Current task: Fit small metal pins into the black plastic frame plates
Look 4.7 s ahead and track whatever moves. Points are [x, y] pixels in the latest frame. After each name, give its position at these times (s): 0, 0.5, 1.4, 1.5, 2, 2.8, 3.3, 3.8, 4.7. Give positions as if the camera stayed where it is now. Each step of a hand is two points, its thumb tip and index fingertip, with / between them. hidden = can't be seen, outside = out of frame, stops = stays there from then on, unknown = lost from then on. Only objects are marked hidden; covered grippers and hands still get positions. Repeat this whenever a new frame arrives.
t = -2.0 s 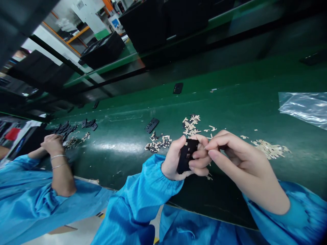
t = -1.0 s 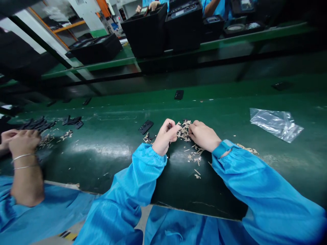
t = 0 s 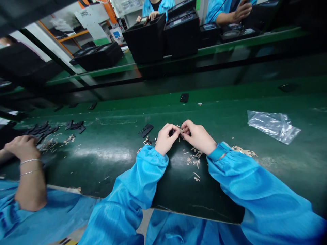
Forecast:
black plastic frame plate: [172, 133] [169, 131] [176, 138] [176, 138] [175, 137] [175, 140] [176, 142] [176, 142] [176, 154]
small metal pin strip: [181, 131] [178, 131] [184, 135] [184, 135] [184, 135] [187, 138] [186, 139] [186, 139] [190, 143]
left hand: [178, 131]/[179, 134] [176, 129]/[175, 132] [183, 136]/[185, 139] [183, 136]/[185, 140] [182, 137]/[183, 140] [183, 138]/[184, 143] [184, 142]/[185, 145] [185, 142]/[185, 146] [189, 143]/[186, 146]
right hand: [184, 134]/[182, 130] [182, 132]/[182, 132] [187, 136]/[184, 139] [187, 136]/[184, 139] [187, 137]/[183, 139] [194, 138]/[195, 143] [190, 139]/[189, 143] [189, 141]/[187, 144] [195, 141]/[192, 145]

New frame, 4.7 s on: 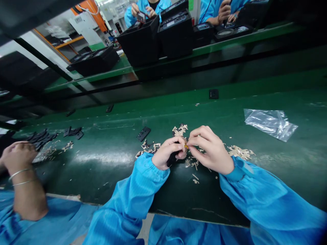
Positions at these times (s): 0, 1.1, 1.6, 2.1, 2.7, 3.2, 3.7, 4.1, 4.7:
black plastic frame plate: [173, 157] [177, 144] [178, 145] [178, 145] [179, 145] [178, 145] [179, 146] [176, 145] [179, 147]
small metal pin strip: [186, 146] [189, 144] [189, 146] [190, 147] [191, 147] [190, 147] [190, 147] [195, 149] [191, 155]
left hand: [185, 146]/[183, 149] [178, 144]/[175, 135] [177, 144]/[177, 134] [179, 145]/[178, 134] [179, 145]/[178, 134] [179, 145]/[179, 134] [180, 146]/[179, 135] [176, 144]/[173, 132] [176, 146]/[174, 135]
right hand: [191, 143]/[188, 147] [194, 147]/[195, 153] [193, 147]/[194, 151] [195, 148]/[195, 152] [196, 148]/[194, 152] [196, 148]/[194, 152] [194, 148]/[194, 153] [199, 149]/[196, 153] [195, 156]/[198, 161]

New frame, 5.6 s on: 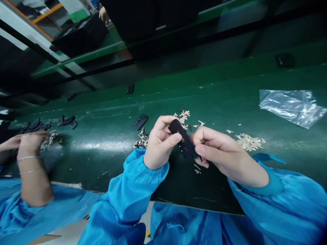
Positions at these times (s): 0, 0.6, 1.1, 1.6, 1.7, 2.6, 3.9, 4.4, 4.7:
black plastic frame plate: [184, 140] [187, 139] [188, 140] [184, 138] [183, 138] [173, 137] [180, 131] stops
small metal pin strip: hidden hidden hidden hidden hidden [189, 148] [195, 144] stops
left hand: [184, 134]/[177, 123] [188, 134]/[180, 128] [190, 135]/[182, 133] [193, 138]/[179, 125] [193, 138]/[179, 127] [187, 144]/[160, 129] [189, 143]/[169, 122] stops
right hand: [195, 146]/[201, 152] [201, 139]/[199, 148] [200, 135]/[200, 143] [195, 140]/[201, 152] [196, 140]/[199, 153] [193, 149]/[194, 151] [198, 145]/[198, 149] stops

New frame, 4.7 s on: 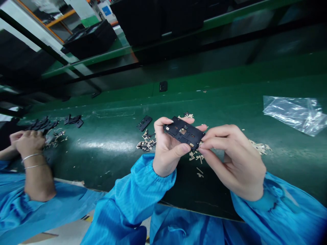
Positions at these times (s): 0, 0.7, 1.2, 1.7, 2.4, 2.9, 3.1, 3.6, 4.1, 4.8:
black plastic frame plate: [184, 133] hidden [176, 130] [175, 131] [181, 132] [185, 132] [186, 132] hidden [180, 137] [177, 138]
small metal pin strip: [199, 146] [201, 143] [198, 141] [197, 139] [197, 141] [197, 141] [197, 141] hidden hidden hidden
left hand: [194, 145]/[173, 125] [185, 131]/[166, 121] [192, 138]/[171, 122] [192, 137]/[171, 121] [192, 134]/[176, 122] [192, 135]/[177, 122] [192, 134]/[177, 122] [189, 131]/[181, 124] [192, 133]/[183, 123] [194, 131]/[185, 125]
right hand: [203, 147]/[202, 150] [203, 142]/[206, 147] [201, 141]/[204, 148] [200, 139]/[203, 145] [200, 141]/[202, 148] [199, 141]/[203, 148] [200, 141]/[202, 146] [200, 137]/[200, 146] [199, 143]/[196, 152] [192, 150]/[195, 153]

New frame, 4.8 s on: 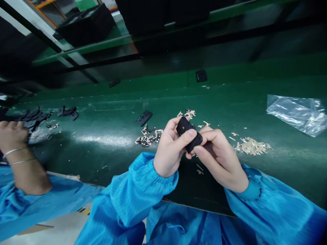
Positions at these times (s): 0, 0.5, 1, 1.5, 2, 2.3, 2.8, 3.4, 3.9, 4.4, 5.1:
black plastic frame plate: [189, 134] [189, 134] [187, 130] [247, 72] [259, 68] outside stops
left hand: [199, 128]/[188, 121] [199, 129]/[186, 119] [197, 133]/[180, 112] [179, 122]/[177, 111] [167, 125]/[168, 119] [179, 128]/[181, 125] [182, 126]/[183, 125] [185, 123]/[181, 127] [183, 125]/[180, 128] [185, 127]/[183, 130] [183, 128]/[182, 132]
right hand: [196, 148]/[199, 150] [202, 143]/[200, 151] [199, 138]/[201, 150] [249, 80]/[248, 87] [246, 77]/[249, 74] [199, 121]/[197, 119] [196, 123]/[193, 123] [189, 125]/[186, 127] [190, 123]/[182, 121] [187, 125]/[185, 128] [192, 126]/[191, 130]

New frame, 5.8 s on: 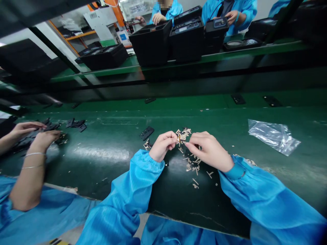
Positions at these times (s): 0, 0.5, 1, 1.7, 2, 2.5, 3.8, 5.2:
black plastic frame plate: [150, 100] [150, 100] [154, 99] [166, 103] [189, 128] [183, 128] [179, 132] [179, 131]
small metal pin strip: [179, 140] [182, 144] [190, 138] [190, 139] [192, 138] [192, 136] [189, 139] [190, 139]
left hand: [177, 139]/[175, 142] [182, 145]/[180, 148] [156, 100]/[154, 98] [164, 106]/[171, 105] [187, 138]/[185, 131] [185, 136]/[183, 138] [184, 140]/[183, 141] [185, 140]/[182, 143]
right hand: [188, 143]/[194, 151] [187, 143]/[185, 145] [193, 138]/[192, 141] [192, 139]/[192, 143] [193, 139]/[195, 141] [195, 138]/[198, 141] [192, 140]/[193, 143] [191, 140]/[193, 142]

